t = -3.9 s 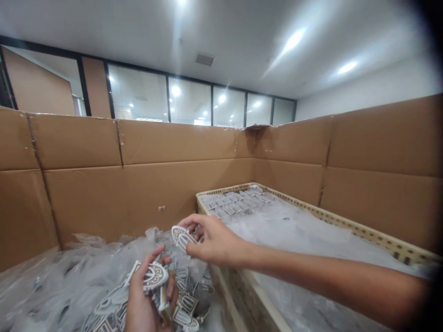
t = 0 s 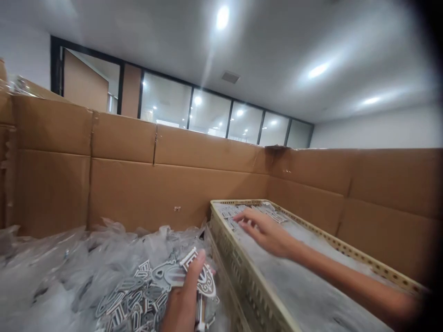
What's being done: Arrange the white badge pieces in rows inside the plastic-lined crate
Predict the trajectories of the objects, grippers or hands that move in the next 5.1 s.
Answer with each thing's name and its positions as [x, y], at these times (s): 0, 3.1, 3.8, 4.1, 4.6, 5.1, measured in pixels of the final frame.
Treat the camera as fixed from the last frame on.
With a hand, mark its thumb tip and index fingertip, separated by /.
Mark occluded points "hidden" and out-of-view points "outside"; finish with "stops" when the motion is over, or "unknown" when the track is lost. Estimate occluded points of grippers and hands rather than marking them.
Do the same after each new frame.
handful of white badge pieces: hidden [184, 287] outside outside outside [204, 298]
white badge piece: hidden hidden [239, 263] [252, 217] [250, 241] [248, 241]
right hand: [244, 221]/[236, 220] [246, 245]/[241, 243] [231, 262]/[227, 263] [248, 216]/[249, 218] [245, 236]/[249, 238] [246, 226]/[244, 221]

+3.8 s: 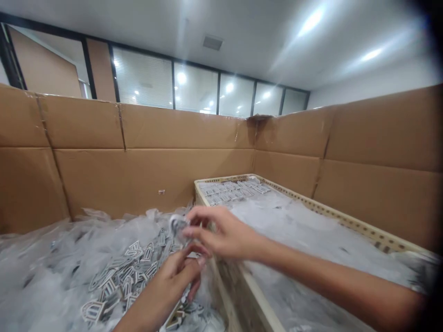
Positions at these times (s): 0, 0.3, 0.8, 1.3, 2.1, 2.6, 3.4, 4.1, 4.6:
handful of white badge pieces: [181, 300] [166, 304] [169, 291] [168, 263] [133, 259] hidden hidden hidden hidden
white badge piece: [180, 228] [222, 189] [224, 212] [219, 211] [219, 211] hidden hidden hidden hidden
white badge piece: hidden hidden hidden hidden [134, 271] [183, 193] [230, 203] stops
white badge piece: hidden hidden hidden hidden [130, 257] [124, 252] [116, 250] [120, 247] [152, 246]
left hand: [200, 253]/[205, 271] [193, 245]/[203, 256] [186, 239]/[200, 258] [183, 229]/[183, 243] [144, 234]/[149, 231] [139, 230]/[145, 221] [133, 227]/[143, 217] [133, 226]/[149, 217] [129, 234]/[155, 213]
right hand: [185, 229]/[185, 231] [223, 189]/[227, 192] [224, 209]/[228, 210] [223, 199]/[222, 195] [140, 296]/[168, 253] [201, 199]/[208, 191] [237, 205]/[237, 202] [238, 203]/[236, 199] [152, 270]/[165, 255]

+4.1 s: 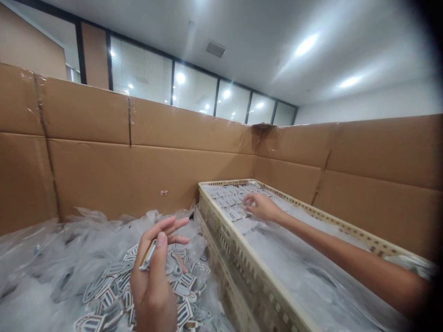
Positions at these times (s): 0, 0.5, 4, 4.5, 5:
white badge piece: [148, 255] [182, 253] hidden hidden hidden
right hand: [245, 207]/[243, 203] [189, 280]/[193, 262] [260, 200]/[259, 190] [259, 198]/[259, 187] [260, 197]/[260, 187]

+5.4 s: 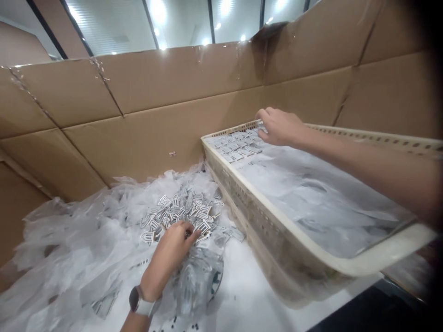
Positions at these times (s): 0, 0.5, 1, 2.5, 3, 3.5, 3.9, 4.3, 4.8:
handful of white badge pieces: hidden [192, 221] [198, 221] [200, 216] [175, 205] [180, 190] [152, 190] [118, 191] [126, 193]
white badge piece: hidden hidden hidden hidden hidden [179, 190] [178, 178] [193, 163] [258, 113]
left hand: [199, 229]/[195, 238] [191, 221]/[191, 220] [206, 227]/[203, 210] [199, 220]/[203, 210] [185, 189]/[182, 186] [183, 173]/[177, 171] unknown
right hand: [258, 131]/[258, 120] [249, 134]/[248, 121] [247, 141]/[244, 130] [250, 148]/[246, 141] [238, 129]/[236, 118] [173, 198]/[183, 189] [177, 188]/[181, 182] [199, 166]/[197, 163] [258, 116]/[256, 112]

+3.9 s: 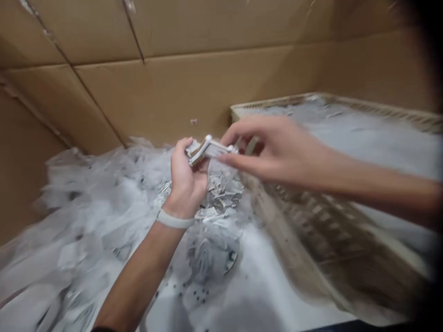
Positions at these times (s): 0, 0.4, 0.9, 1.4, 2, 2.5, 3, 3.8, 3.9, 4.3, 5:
handful of white badge pieces: [177, 159] [139, 153] [148, 157] [139, 156] [186, 158] [200, 156] [178, 149] [188, 157] [191, 159] hidden hidden
white badge piece: [218, 149] [235, 132] [329, 75] [313, 119] hidden hidden hidden hidden hidden hidden hidden
white badge piece: hidden hidden hidden hidden hidden [209, 157] [293, 83] [327, 123] [316, 125] hidden hidden
right hand: [217, 161]/[219, 155] [245, 137]/[239, 133] [329, 80]/[324, 74] [306, 121]/[312, 115] [293, 82]/[292, 88] [214, 164]/[220, 161] [296, 91]/[299, 91] [330, 125]/[325, 126] [331, 122]/[323, 122] [234, 138]/[235, 141] [328, 87]/[328, 93]

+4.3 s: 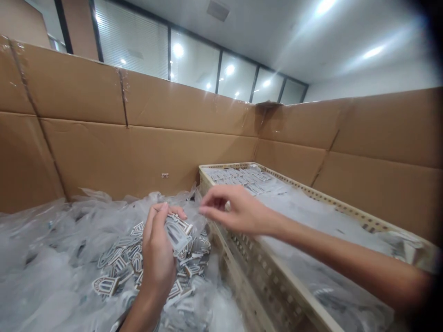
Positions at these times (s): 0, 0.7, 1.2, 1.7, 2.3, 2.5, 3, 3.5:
white badge piece: hidden [259, 166] [271, 185] hidden hidden hidden hidden hidden
white badge piece: hidden [159, 224] [162, 226] [171, 224] [204, 195] [267, 163] [277, 184] [275, 186]
right hand: [206, 209]/[206, 209] [262, 168]/[262, 170] [273, 184]/[273, 186] [247, 177]/[246, 179] [213, 201]/[217, 189] [267, 166]/[268, 164] [279, 184]/[278, 188] [279, 187]/[274, 186]

